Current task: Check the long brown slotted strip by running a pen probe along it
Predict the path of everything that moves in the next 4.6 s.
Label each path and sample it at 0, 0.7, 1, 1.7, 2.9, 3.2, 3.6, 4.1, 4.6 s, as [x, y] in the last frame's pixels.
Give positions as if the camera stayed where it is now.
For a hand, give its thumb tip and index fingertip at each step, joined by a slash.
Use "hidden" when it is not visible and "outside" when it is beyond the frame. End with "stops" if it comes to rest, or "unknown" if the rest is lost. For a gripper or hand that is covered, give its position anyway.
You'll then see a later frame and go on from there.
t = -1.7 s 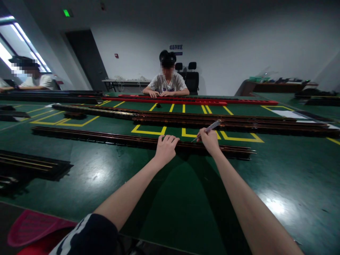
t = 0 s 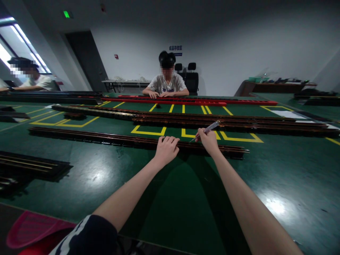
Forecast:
long brown slotted strip: [138, 142] [133, 141] [132, 141] [129, 142] [130, 142] [132, 142] [129, 141] stops
silver pen probe: [205, 132] [205, 132] [207, 131] [205, 132] [207, 131] [206, 131] [212, 132] stops
left hand: [177, 145]/[180, 140] [173, 145]/[179, 141] [172, 145]/[179, 140] [170, 145]/[178, 141] [180, 147]/[178, 142] [179, 147]/[178, 141] [182, 147]/[179, 141] stops
right hand: [197, 129]/[196, 137] [198, 130]/[196, 137] [199, 130]/[198, 136] [195, 129]/[194, 137] [198, 128]/[197, 137] [198, 130]/[197, 137] [203, 130]/[202, 137] [204, 129]/[204, 138] [205, 130]/[205, 138]

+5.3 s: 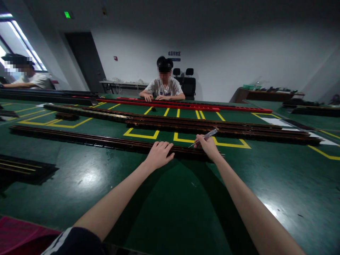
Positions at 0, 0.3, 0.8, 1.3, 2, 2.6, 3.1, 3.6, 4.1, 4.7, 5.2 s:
silver pen probe: [204, 138] [204, 138] [204, 138] [205, 138] [206, 137] [206, 138] [207, 138] [208, 138] [212, 138] [216, 139] [218, 139]
left hand: [175, 153]/[174, 146] [174, 153]/[173, 146] [174, 153]/[173, 146] [174, 152]/[174, 146] [174, 152]/[173, 146] [174, 152]/[173, 146] [177, 154]/[176, 145] [187, 154]/[185, 147] stops
right hand: [196, 135]/[195, 143] [195, 135]/[195, 142] [196, 135]/[195, 142] [196, 135]/[195, 143] [197, 134]/[198, 142] [196, 134]/[198, 142] [197, 135]/[198, 143] [200, 136]/[199, 143] [203, 135]/[203, 143] [208, 137]/[207, 143] [211, 137]/[209, 143]

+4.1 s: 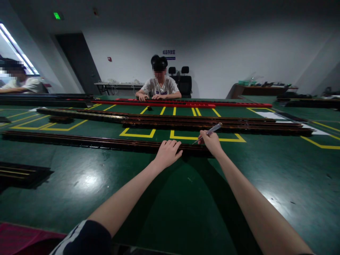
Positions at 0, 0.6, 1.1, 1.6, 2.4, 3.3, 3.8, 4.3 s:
left hand: [183, 150]/[181, 144] [183, 150]/[181, 144] [182, 150]/[181, 144] [179, 149]/[181, 144] [176, 148]/[181, 142] [178, 149]/[181, 143] [182, 150]/[181, 143] [182, 150]/[181, 143]
right hand: [199, 131]/[199, 139] [204, 132]/[202, 139] [207, 132]/[204, 138] [206, 132]/[205, 138] [202, 132]/[201, 139] [202, 133]/[200, 139] [203, 133]/[201, 139] [207, 134]/[204, 138]

